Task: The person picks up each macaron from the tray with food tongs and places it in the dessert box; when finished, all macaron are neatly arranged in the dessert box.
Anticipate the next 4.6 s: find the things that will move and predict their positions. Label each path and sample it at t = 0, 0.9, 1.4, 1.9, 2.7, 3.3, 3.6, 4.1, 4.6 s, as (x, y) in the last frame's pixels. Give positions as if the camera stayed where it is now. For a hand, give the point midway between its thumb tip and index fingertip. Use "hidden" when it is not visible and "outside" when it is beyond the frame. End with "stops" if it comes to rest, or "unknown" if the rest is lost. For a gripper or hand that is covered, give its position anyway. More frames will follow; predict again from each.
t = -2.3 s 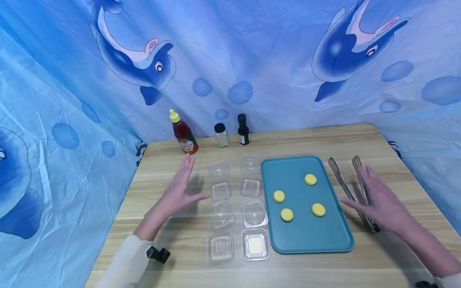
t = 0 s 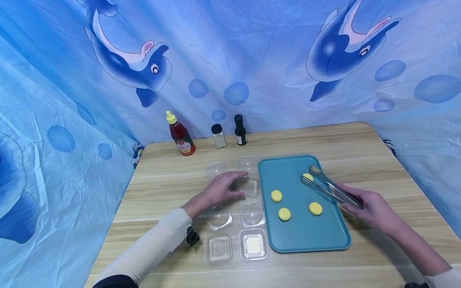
metal food tongs: (331, 189) (327, 186) (294, 184) (269, 189) (268, 188) (286, 187) (293, 191) (301, 198) (303, 201)
yellow macaron: (308, 178) (303, 175) (270, 177) (247, 185) stops
left hand: (242, 185) (242, 185) (242, 186) (242, 185) (242, 185) (242, 186) (238, 183) (214, 178) (210, 187)
right hand: (340, 197) (334, 194) (300, 190) (273, 193) (272, 191) (287, 192) (298, 194) (306, 201) (310, 204)

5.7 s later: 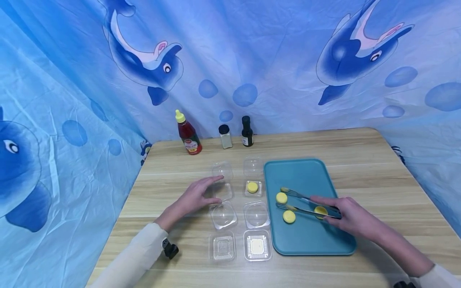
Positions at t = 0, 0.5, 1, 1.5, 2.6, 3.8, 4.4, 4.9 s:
metal food tongs: (309, 206) (309, 205) (309, 204) (306, 199) (252, 186) (241, 187) (258, 186) (297, 194)
yellow macaron: (282, 198) (282, 198) (281, 197) (277, 191) (229, 185) (222, 191) stops
right hand: (315, 210) (315, 210) (316, 208) (313, 204) (257, 190) (245, 189) (262, 189) (302, 198)

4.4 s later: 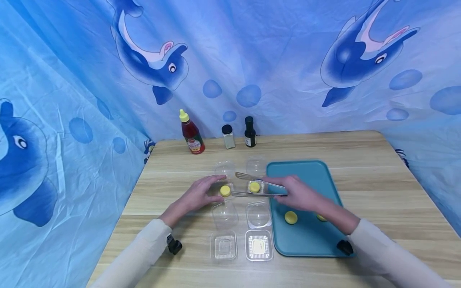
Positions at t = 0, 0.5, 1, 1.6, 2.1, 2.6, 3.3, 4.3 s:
metal food tongs: (261, 186) (299, 195) (316, 208) (320, 220) (321, 222) (320, 222) (321, 222) (305, 234)
yellow macaron: (290, 217) (290, 217) (290, 217) (290, 217) (290, 217) (290, 217) (291, 216) (273, 234)
right hand: (265, 189) (305, 199) (322, 213) (325, 225) (326, 229) (327, 228) (327, 228) (311, 239)

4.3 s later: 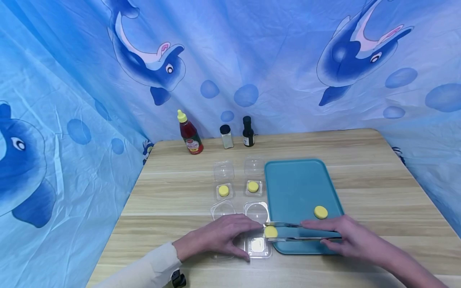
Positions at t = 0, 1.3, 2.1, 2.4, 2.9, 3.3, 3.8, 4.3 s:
metal food tongs: (303, 232) (287, 240) (310, 233) (329, 224) (347, 221) (352, 220) stops
yellow macaron: (271, 233) (259, 243) stops
left hand: (253, 246) (252, 246) (251, 242) (241, 234) (227, 240) (220, 246) stops
right hand: (308, 237) (290, 244) (315, 238) (335, 232) (355, 228) (358, 227) stops

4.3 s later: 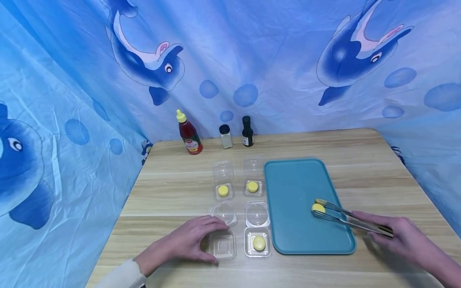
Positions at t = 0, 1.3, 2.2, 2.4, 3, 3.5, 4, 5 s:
metal food tongs: (352, 219) (262, 241) (247, 240) (248, 240) (252, 239) (283, 220) (343, 185) (370, 195)
yellow macaron: (318, 209) (233, 246) (223, 245) (219, 244) (222, 246) stops
right hand: (359, 227) (266, 242) (253, 241) (253, 241) (259, 240) (289, 225) (351, 194) (375, 192)

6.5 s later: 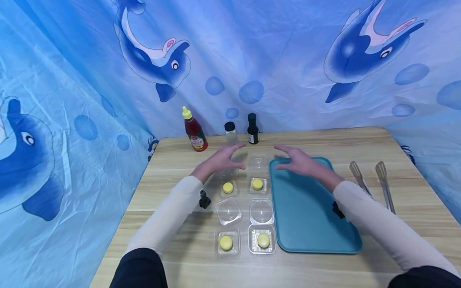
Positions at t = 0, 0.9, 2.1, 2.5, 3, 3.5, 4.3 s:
left hand: (242, 155) (248, 159) (247, 157) (249, 163) (250, 170) (251, 177) (252, 181)
right hand: (272, 156) (261, 159) (264, 160) (262, 165) (259, 172) (260, 179) (261, 183)

